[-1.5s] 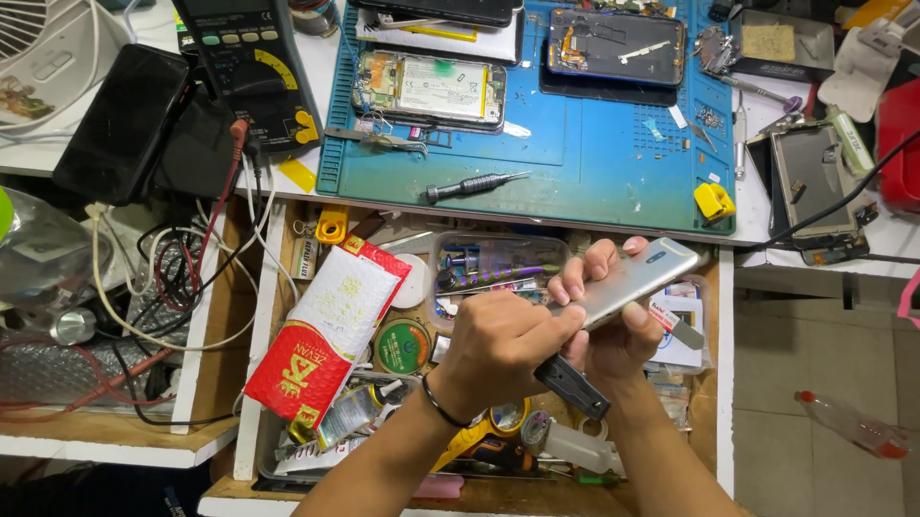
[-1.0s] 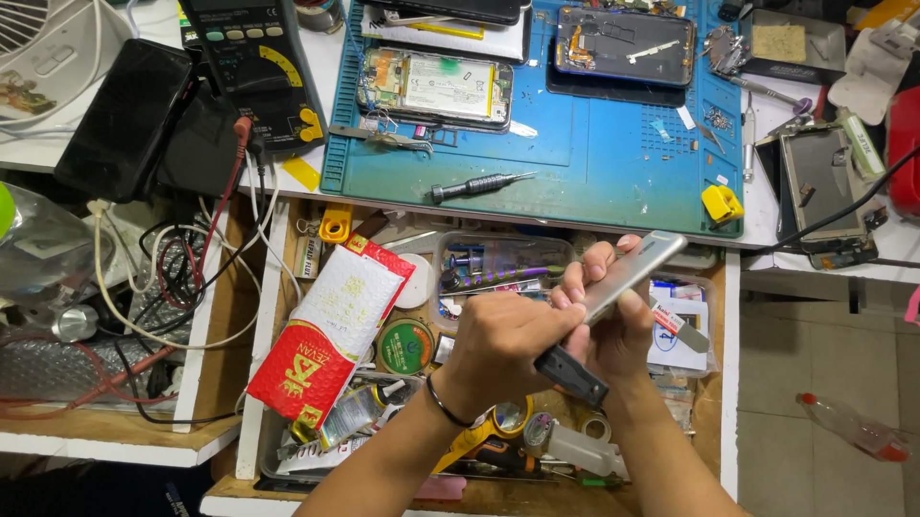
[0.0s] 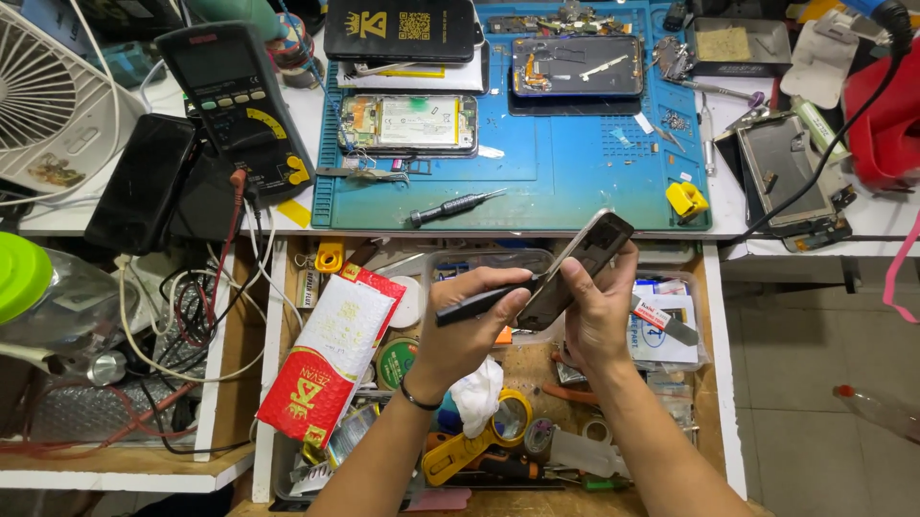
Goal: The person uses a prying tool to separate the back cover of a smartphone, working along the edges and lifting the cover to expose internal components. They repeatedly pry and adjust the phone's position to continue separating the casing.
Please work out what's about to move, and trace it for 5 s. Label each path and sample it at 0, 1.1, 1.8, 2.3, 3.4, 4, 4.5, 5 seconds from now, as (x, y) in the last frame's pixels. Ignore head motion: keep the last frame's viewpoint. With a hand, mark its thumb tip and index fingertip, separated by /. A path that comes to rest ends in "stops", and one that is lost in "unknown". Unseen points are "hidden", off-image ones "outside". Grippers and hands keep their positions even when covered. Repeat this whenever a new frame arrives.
silver smartphone: (575, 270) (583, 280) (594, 268) (622, 265) (610, 276) (594, 279) (592, 246) (610, 259)
black-handled pry knife: (484, 302) (494, 323) (519, 319) (518, 352) (513, 327) (518, 322) (512, 320) (520, 349)
left hand: (528, 292)/(530, 271) (532, 303)/(530, 297) (550, 300)/(555, 281) (566, 325)/(569, 324) (553, 312)/(558, 302) (569, 317)/(573, 306) (553, 313)/(560, 301) (570, 334)/(576, 327)
right hand: (572, 262)/(608, 240) (593, 247)/(573, 255) (612, 237)/(590, 244) (666, 242)/(615, 268) (651, 248)/(612, 268) (628, 242)/(583, 250) (565, 283)/(562, 230) (585, 317)/(574, 226)

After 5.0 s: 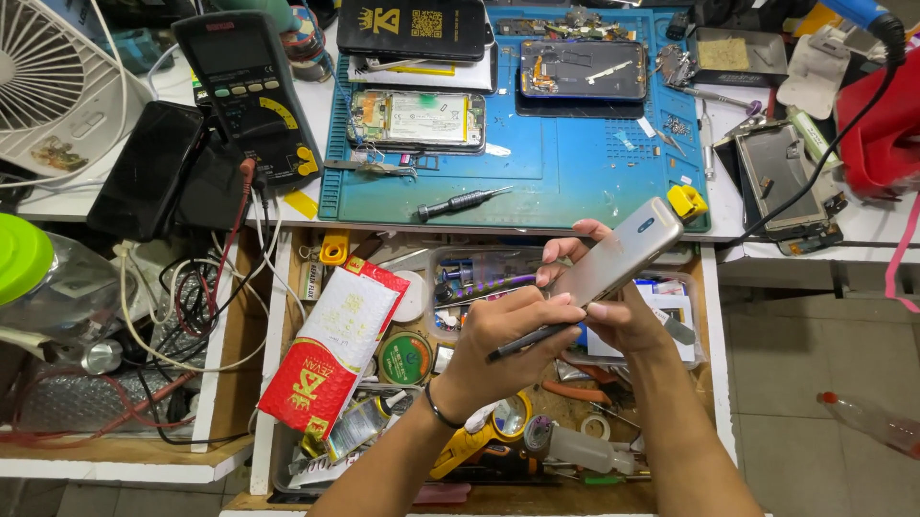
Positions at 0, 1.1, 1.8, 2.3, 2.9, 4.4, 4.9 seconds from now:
silver smartphone: (615, 256) (627, 248) (619, 256) (644, 258) (609, 244) (587, 235) (579, 265)
black-handled pry knife: (530, 339) (497, 325) (539, 361) (536, 364) (507, 298) (468, 293) (436, 249)
left hand: (579, 326)/(586, 319) (542, 309)/(550, 303) (567, 319)/(586, 322) (579, 331)/(585, 331) (557, 303)/(561, 290) (512, 276)/(525, 255) (463, 240)/(478, 227)
right hand: (591, 312)/(580, 223) (612, 265)/(607, 222) (640, 270)/(587, 233) (679, 300)/(606, 241) (603, 261)/(567, 255) (614, 250)/(549, 235) (685, 288)/(561, 217)

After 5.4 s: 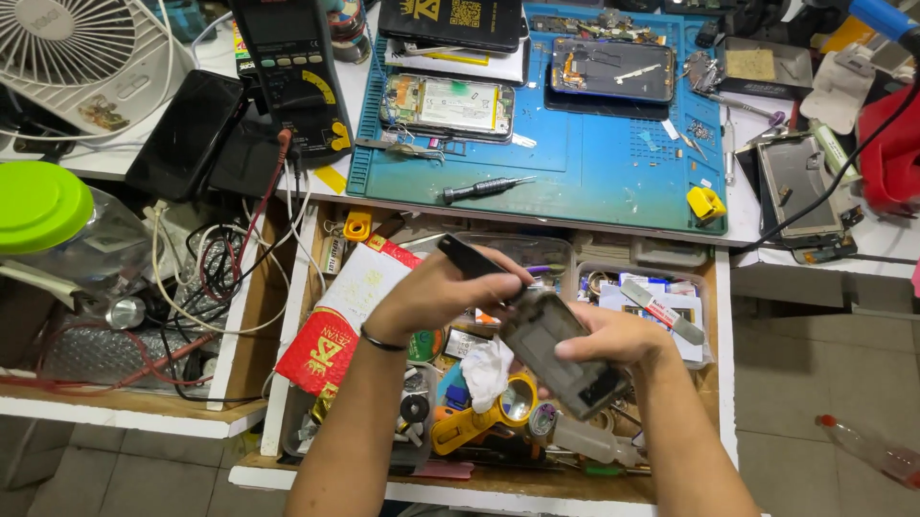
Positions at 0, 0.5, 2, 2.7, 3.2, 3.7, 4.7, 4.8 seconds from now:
silver smartphone: (563, 353) (571, 313) (568, 316) (571, 314) (585, 314) (583, 316) (582, 309) (591, 318)
black-handled pry knife: (479, 267) (513, 296) (577, 258) (520, 315) (549, 318) (554, 303) (554, 310) (554, 314)
left hand: (520, 282)/(530, 274) (551, 323)/(565, 305) (567, 303)/(537, 265) (525, 314)/(542, 289) (533, 334)/(560, 325) (534, 326)/(556, 320) (554, 307)/(562, 294) (554, 307)/(560, 299)
right hand: (542, 369)/(506, 345) (543, 341)/(534, 340) (575, 322)/(517, 299) (605, 313)/(525, 299) (643, 321)/(536, 300) (588, 322)/(535, 303) (610, 301)/(535, 291) (612, 297)/(534, 310)

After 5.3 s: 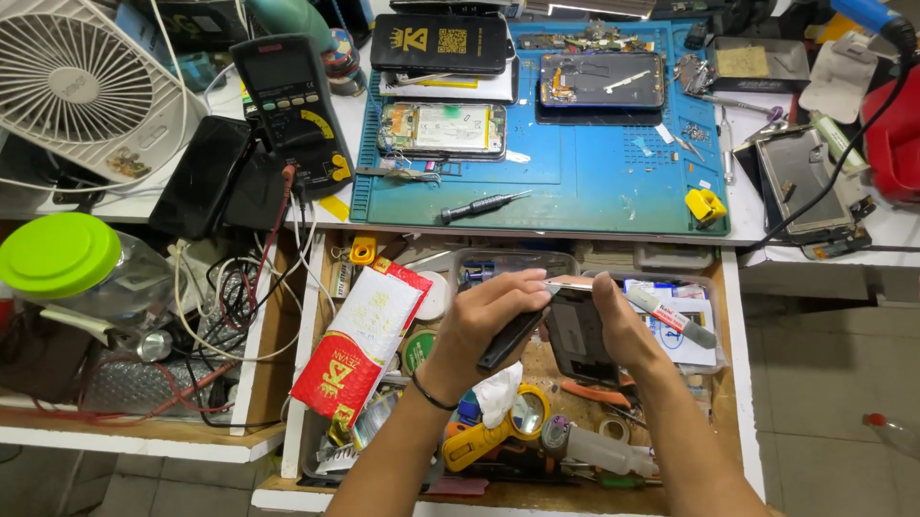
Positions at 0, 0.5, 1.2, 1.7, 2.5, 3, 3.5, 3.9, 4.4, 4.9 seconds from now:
silver smartphone: (579, 329) (580, 337) (596, 319) (632, 289) (799, 317) (697, 331) (597, 310) (573, 302) (589, 295) (581, 292)
black-handled pry knife: (512, 335) (505, 308) (458, 261) (504, 301) (522, 342) stops
flat metal pry tool with red label: (670, 319) (670, 319) (670, 319) (670, 319) (695, 332) (595, 244) (534, 299) (540, 294) (482, 240) (456, 284)
left hand: (545, 315)/(546, 308) (542, 297)/(536, 296) (482, 256)/(481, 250) (507, 297)/(531, 279) (659, 323)/(671, 315) (587, 281)/(590, 265) (559, 310)/(549, 320) (567, 303)/(536, 328) (475, 273)/(476, 263) (470, 281)/(460, 269)
right hand: (608, 282)/(529, 303) (562, 278)/(536, 332) (637, 246)/(552, 271) (720, 239)/(623, 224) outside/(876, 256) (834, 273)/(673, 264) (687, 254)/(588, 249) (581, 265)/(562, 260) (566, 292)/(566, 284) (553, 294)/(553, 281)

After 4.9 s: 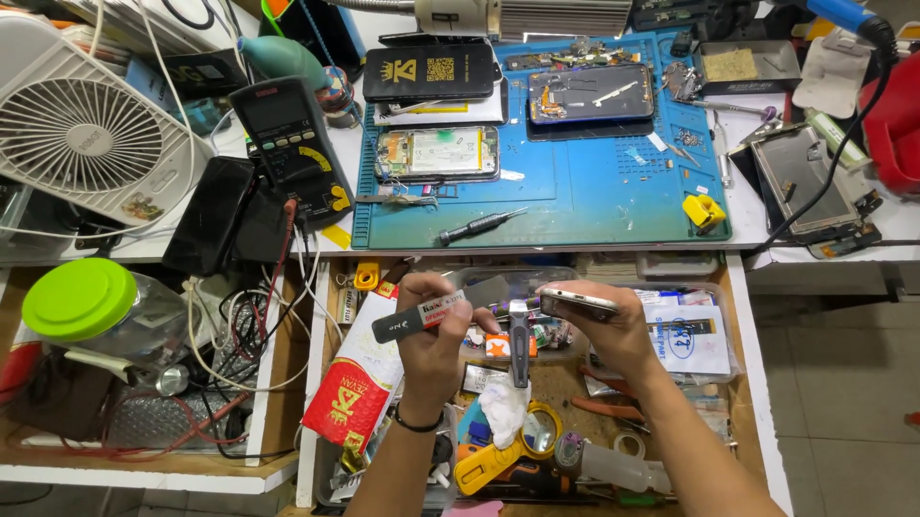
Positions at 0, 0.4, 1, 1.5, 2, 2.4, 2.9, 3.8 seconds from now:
silver smartphone: (578, 304) (576, 303) (571, 308) (565, 316) (559, 349) (565, 356) (568, 351) (577, 356)
flat metal pry tool with red label: (440, 309) (462, 294) (500, 344) (483, 352) (469, 329) (468, 333) (468, 347) (486, 362)
left hand: (462, 302)/(452, 291) (466, 293)/(492, 256) (510, 341)/(541, 329) (505, 334)/(536, 331) (517, 325)/(526, 320) (524, 322)/(527, 320) (516, 328)/(525, 323) (528, 349)/(533, 336)
right hand: (550, 308)/(549, 296) (549, 309)/(546, 299) (546, 313)/(541, 302) (552, 313)/(542, 306) (530, 341)/(518, 342) (532, 328)/(527, 334) (594, 297)/(523, 332) (585, 323)/(542, 340)

